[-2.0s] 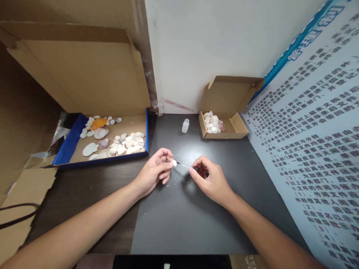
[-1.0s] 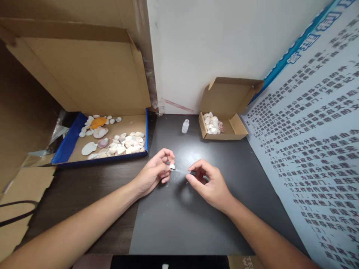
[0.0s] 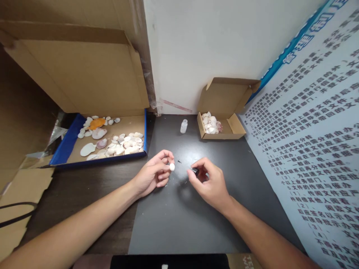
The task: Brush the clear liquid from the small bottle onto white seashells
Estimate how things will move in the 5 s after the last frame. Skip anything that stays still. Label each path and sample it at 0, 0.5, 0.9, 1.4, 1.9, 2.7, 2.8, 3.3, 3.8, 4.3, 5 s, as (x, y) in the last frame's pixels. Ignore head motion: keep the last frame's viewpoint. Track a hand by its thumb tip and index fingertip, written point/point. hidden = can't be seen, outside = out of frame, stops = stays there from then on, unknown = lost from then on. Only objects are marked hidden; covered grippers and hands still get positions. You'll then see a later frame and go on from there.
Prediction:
right hand: (189, 174)/(191, 174) (190, 174)/(193, 174) (190, 173)/(194, 174) (189, 171)/(192, 173) (188, 172)/(191, 174) (190, 169)/(197, 169) stops

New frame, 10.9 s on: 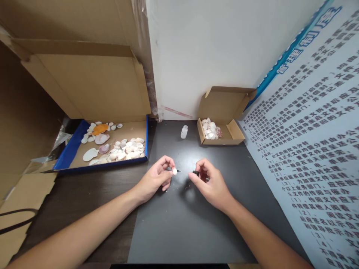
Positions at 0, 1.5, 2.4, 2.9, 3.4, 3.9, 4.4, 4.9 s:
small white seashell: (174, 171) (147, 159) hidden hidden hidden hidden hidden hidden
white seashell: hidden hidden hidden hidden (107, 133) (124, 135) hidden hidden
black bottle cap with brush: (190, 172) (190, 171) (191, 171) (190, 173) (189, 173) (189, 173) (210, 152) (223, 148)
small clear bottle: (184, 132) (184, 132) (184, 132) (184, 132) (184, 132) (184, 132) (184, 131) (202, 150)
left hand: (176, 172)/(173, 168) (151, 160)/(149, 157) (98, 138)/(104, 135) (88, 140)/(88, 139) (111, 135)/(108, 130) (130, 137)/(124, 134) (185, 135)/(183, 129) (205, 153)/(198, 151)
right hand: (190, 175)/(198, 175) (191, 171)/(197, 172) (191, 172)/(198, 173) (190, 173)/(197, 175) (191, 174)/(197, 175) (191, 174)/(197, 175) (213, 152)/(214, 150) (227, 149)/(225, 143)

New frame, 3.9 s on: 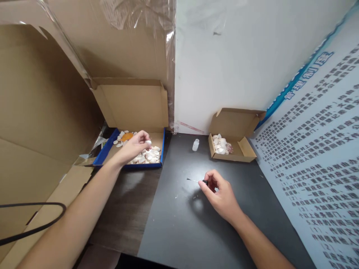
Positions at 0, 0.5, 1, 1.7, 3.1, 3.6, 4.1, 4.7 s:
black bottle cap with brush: (199, 182) (219, 164) (231, 162) (225, 163) hidden (225, 164) (222, 163) (226, 162)
small clear bottle: (196, 145) (196, 143) (212, 162) stops
left hand: (152, 144)/(148, 141) (197, 147)/(195, 142) (215, 166)/(208, 163) (213, 166)/(209, 162) (210, 166)/(208, 162) (208, 163)/(208, 161) (213, 165)/(208, 161) (213, 166)/(208, 162)
right hand: (200, 182)/(206, 184) (222, 165)/(223, 164) (234, 163)/(233, 158) (228, 164)/(225, 157) unknown

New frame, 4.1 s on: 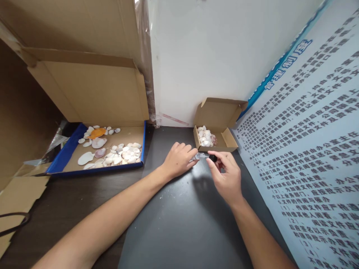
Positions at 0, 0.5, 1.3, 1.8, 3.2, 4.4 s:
black bottle cap with brush: (208, 157) (211, 156) (211, 153) (210, 155) (189, 167) (189, 172)
small clear bottle: (196, 158) (196, 158) (184, 134) (181, 136) stops
left hand: (198, 159)/(193, 156) (198, 160)/(193, 156) (186, 138)/(183, 136) (180, 145)/(179, 140) (181, 174)/(175, 174) (181, 175)/(176, 175)
right hand: (209, 160)/(207, 152) (213, 153)/(210, 152) (215, 153)/(213, 151) (213, 155)/(209, 152) (193, 172)/(190, 167) (195, 174)/(191, 169)

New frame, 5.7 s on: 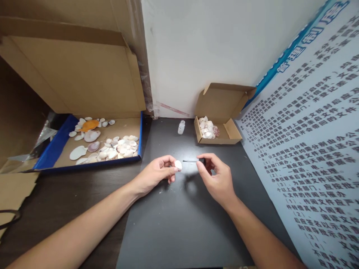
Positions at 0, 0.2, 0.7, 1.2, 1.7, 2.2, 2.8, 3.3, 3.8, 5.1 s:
left hand: (183, 169)/(178, 168) (182, 169)/(178, 169) (182, 168)/(176, 169) (182, 168)/(176, 171) (181, 166)/(177, 167) (179, 163)/(175, 167) (178, 163)/(173, 167) (179, 163)/(173, 168) (179, 163)/(173, 168) (180, 167)/(177, 170)
right hand: (198, 164)/(196, 161) (197, 165)/(195, 163) (197, 165)/(196, 164) (196, 169)/(196, 166) (199, 165)/(198, 162) (198, 167)/(196, 164) (196, 169)/(195, 165) (193, 171)/(192, 167) (196, 169)/(195, 166) (197, 166)/(195, 163)

